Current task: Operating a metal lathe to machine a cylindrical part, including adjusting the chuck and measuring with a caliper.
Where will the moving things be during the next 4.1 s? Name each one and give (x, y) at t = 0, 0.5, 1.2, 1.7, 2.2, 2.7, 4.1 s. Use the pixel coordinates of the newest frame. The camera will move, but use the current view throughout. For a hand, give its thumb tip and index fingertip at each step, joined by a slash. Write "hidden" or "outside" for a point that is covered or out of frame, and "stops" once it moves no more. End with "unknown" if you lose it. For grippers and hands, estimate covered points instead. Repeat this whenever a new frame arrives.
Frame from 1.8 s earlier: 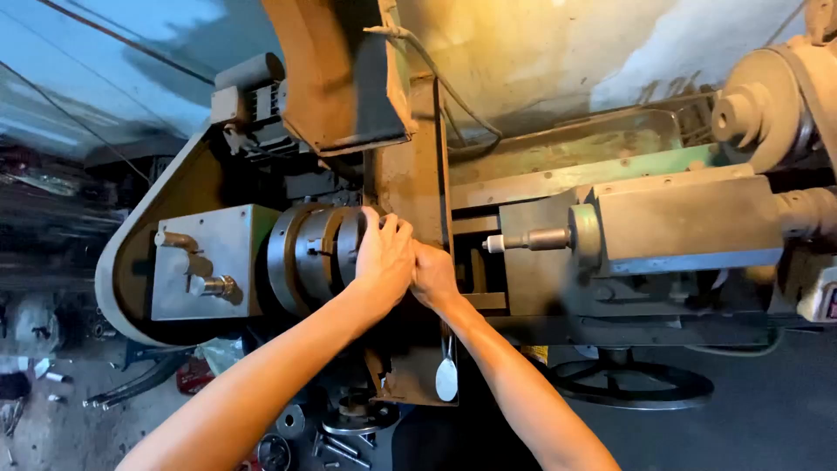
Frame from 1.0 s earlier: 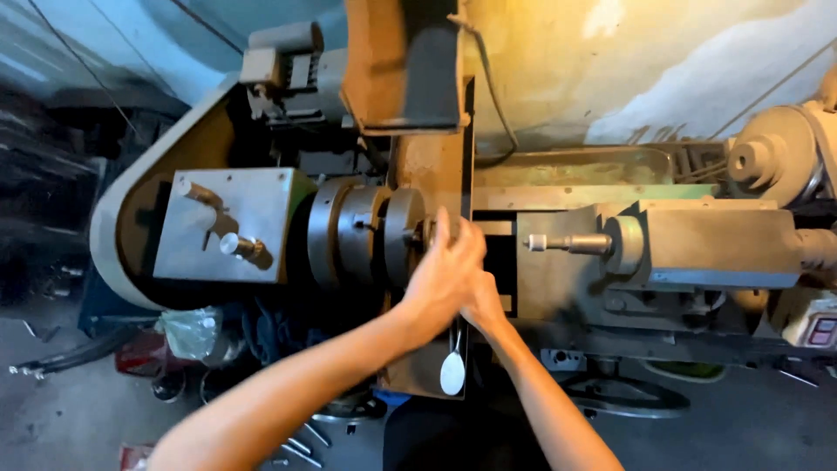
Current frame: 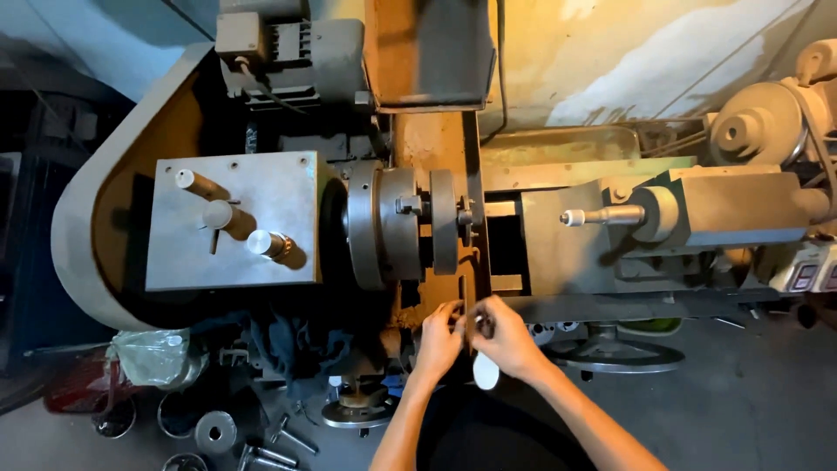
small combination wrench: (479, 322) (503, 258) (463, 247) (472, 249) (463, 240) (461, 250) (465, 246)
left hand: (462, 318)/(463, 301) (467, 323)/(467, 308) (361, 173)/(335, 167) (366, 221)/(334, 196) (372, 176)/(335, 158) (361, 188)/(337, 177) (365, 200)/(333, 182)
right hand: (472, 333)/(471, 322) (500, 271)/(496, 247) (461, 271)/(458, 236) (463, 267)/(463, 238) (465, 265)/(463, 230) (461, 274)/(458, 238) (463, 267)/(461, 232)

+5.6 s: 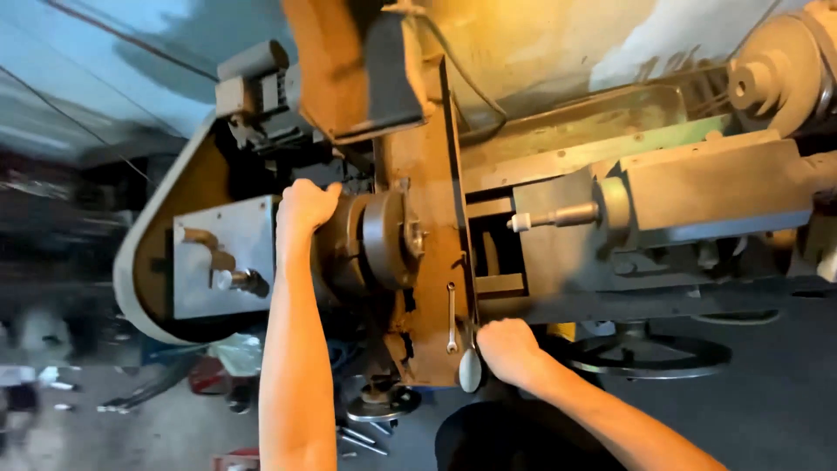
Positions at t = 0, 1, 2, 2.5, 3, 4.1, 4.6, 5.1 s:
dark metal rod: hidden (501, 320) (431, 135) (485, 130) (521, 161) (432, 122) (506, 289) (504, 333)
left hand: (339, 189)/(316, 198) (327, 210)/(316, 197) (326, 189)/(316, 202) (311, 238)/(291, 229) (323, 292)/(301, 287) (324, 194)/(318, 205) (336, 192)/(312, 204) (344, 309)/(322, 299)
right hand: (492, 345)/(493, 346) (493, 329)/(491, 328) (421, 128)/(425, 148) (460, 127)/(456, 138) (504, 157)/(497, 174) (421, 115)/(420, 138) (496, 285)/(492, 299) (495, 334)/(493, 338)

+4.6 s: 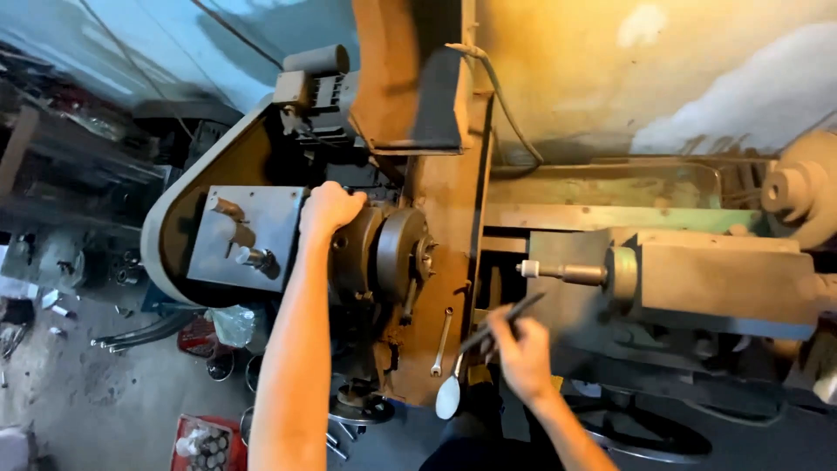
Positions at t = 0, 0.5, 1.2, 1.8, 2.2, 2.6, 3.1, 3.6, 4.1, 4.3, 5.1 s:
round steel lathe chuck: (374, 251) (367, 246) (368, 247) (374, 238) (386, 240) (373, 240) (378, 240) (381, 236) (361, 242) (385, 238) (383, 244)
dark metal rod: (501, 323) (492, 366) (513, 381) (512, 397) (500, 377) (487, 185) (427, 149) (488, 127) (521, 138) (522, 142) (440, 152)
left hand: (362, 195)/(338, 201) (346, 306)/(328, 291) (359, 180)/(348, 180) (328, 241)/(312, 228) (332, 245)/(318, 222) (358, 187)/(338, 191) (357, 191)/(340, 194) (347, 210)/(334, 204) (348, 323)/(330, 311) (324, 233)/(303, 218) (362, 192)/(342, 197)
right hand: (491, 317)/(485, 330) (483, 364)/(480, 367) (505, 379)/(501, 385) (508, 392)/(506, 399) (497, 373)/(494, 382) (480, 166)/(490, 197) (415, 151)/(435, 171) (477, 120)/(480, 148) (509, 132)/(508, 152) (517, 133)/(504, 155) (426, 150)/(441, 175)

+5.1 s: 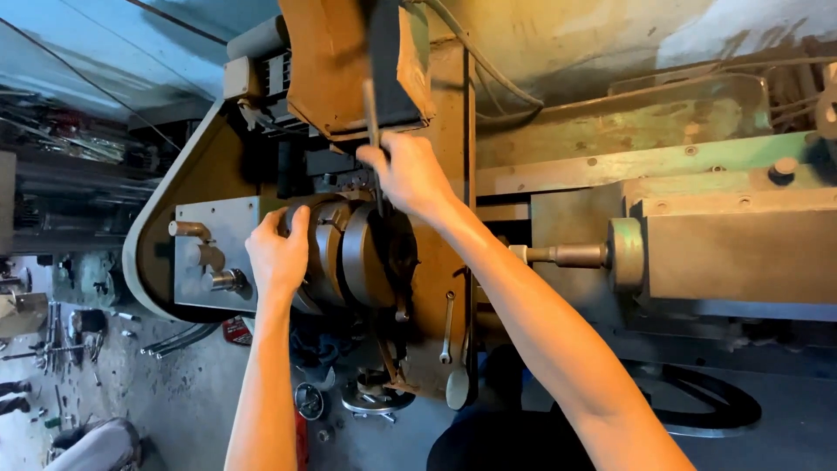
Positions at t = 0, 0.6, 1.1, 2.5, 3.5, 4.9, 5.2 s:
round steel lathe chuck: (343, 254) (334, 245) (338, 255) (313, 268) (343, 241) (298, 263) (334, 248)
small combination wrench: (447, 327) (447, 327) (447, 327) (449, 315) (442, 319) (440, 248) (431, 250)
dark metal rod: (374, 147) (423, 128) (467, 155) (459, 326) hidden hidden hidden
left hand: (303, 206)/(289, 211) (282, 258)/(266, 246) (265, 299)/(246, 291) (278, 242)/(268, 229) (303, 196)/(302, 193) (279, 268)/(248, 255) (301, 215)/(277, 195)
right hand: (353, 151)/(381, 174) (408, 121)/(413, 152) (446, 159)/(450, 182) (454, 317)/(447, 310) (432, 291)/(441, 282) (427, 254)/(433, 244) (420, 259)/(425, 248)

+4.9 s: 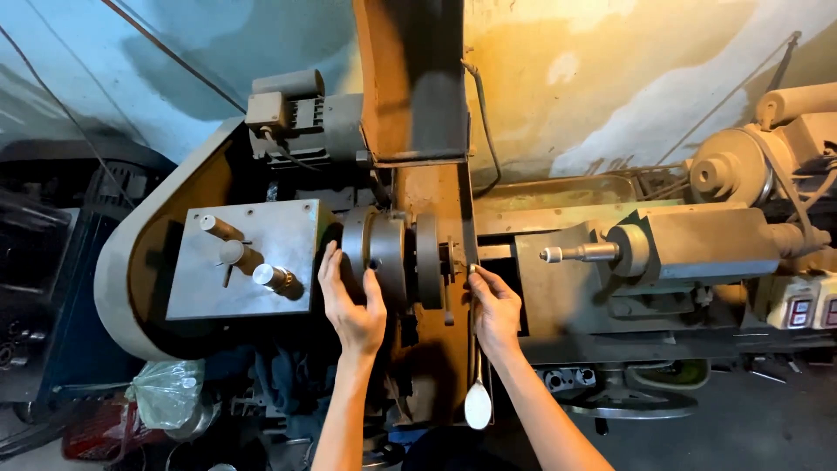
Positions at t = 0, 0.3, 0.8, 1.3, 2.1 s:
left hand: (365, 266)/(339, 249) (376, 223)/(345, 206) (373, 231)/(351, 222) (368, 258)/(342, 241) (374, 248)/(347, 231)

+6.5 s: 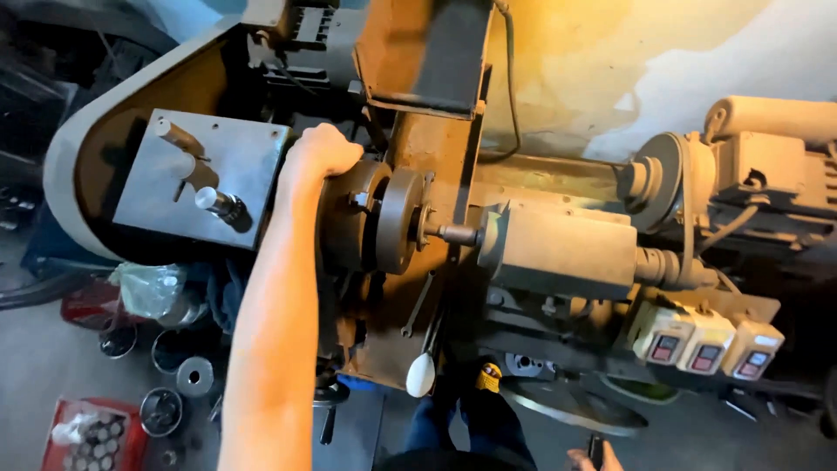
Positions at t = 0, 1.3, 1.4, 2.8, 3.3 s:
round steel lathe chuck: (371, 216) (385, 212) (388, 214) (417, 185) (388, 207)
dark metal rod: (438, 340) (438, 340) (438, 340) (438, 356) (572, 346)
left hand: (357, 148)/(331, 150) (322, 247)/(296, 220) (325, 276)/(306, 251) (274, 375)/(248, 380) (347, 142)/(333, 146)

